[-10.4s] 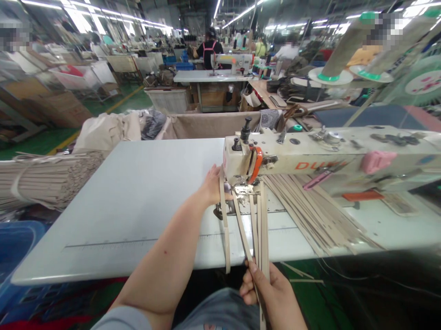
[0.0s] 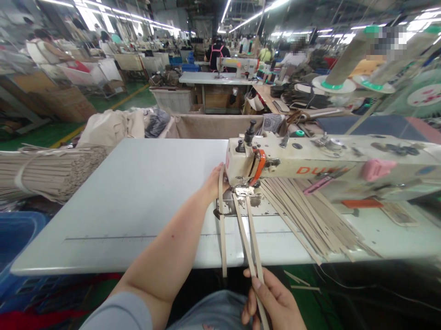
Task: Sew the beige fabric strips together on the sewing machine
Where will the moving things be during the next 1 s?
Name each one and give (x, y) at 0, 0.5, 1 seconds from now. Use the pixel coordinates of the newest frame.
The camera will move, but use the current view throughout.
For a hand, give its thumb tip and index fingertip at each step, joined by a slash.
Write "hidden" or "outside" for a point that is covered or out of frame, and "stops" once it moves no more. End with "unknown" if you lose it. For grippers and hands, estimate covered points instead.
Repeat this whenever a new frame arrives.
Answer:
right hand: (252, 273)/(243, 274) (247, 266)/(238, 267) (248, 263)/(238, 265)

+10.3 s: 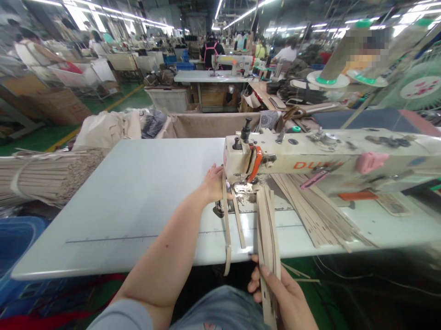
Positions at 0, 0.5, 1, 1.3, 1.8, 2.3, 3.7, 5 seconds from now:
beige fabric strip: hidden hidden hidden hidden hidden (247, 249) (238, 215) hidden
right hand: (259, 261)/(253, 258) (260, 261)/(256, 270) (258, 266)/(259, 279) (263, 268)/(259, 268) unknown

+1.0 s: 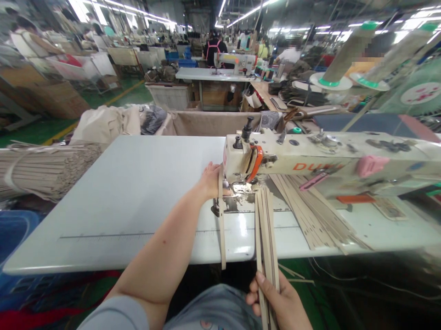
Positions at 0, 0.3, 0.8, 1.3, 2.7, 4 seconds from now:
beige fabric strip: hidden hidden hidden (244, 248) (236, 214) hidden
right hand: (255, 266)/(256, 279) (260, 268)/(255, 268) unknown

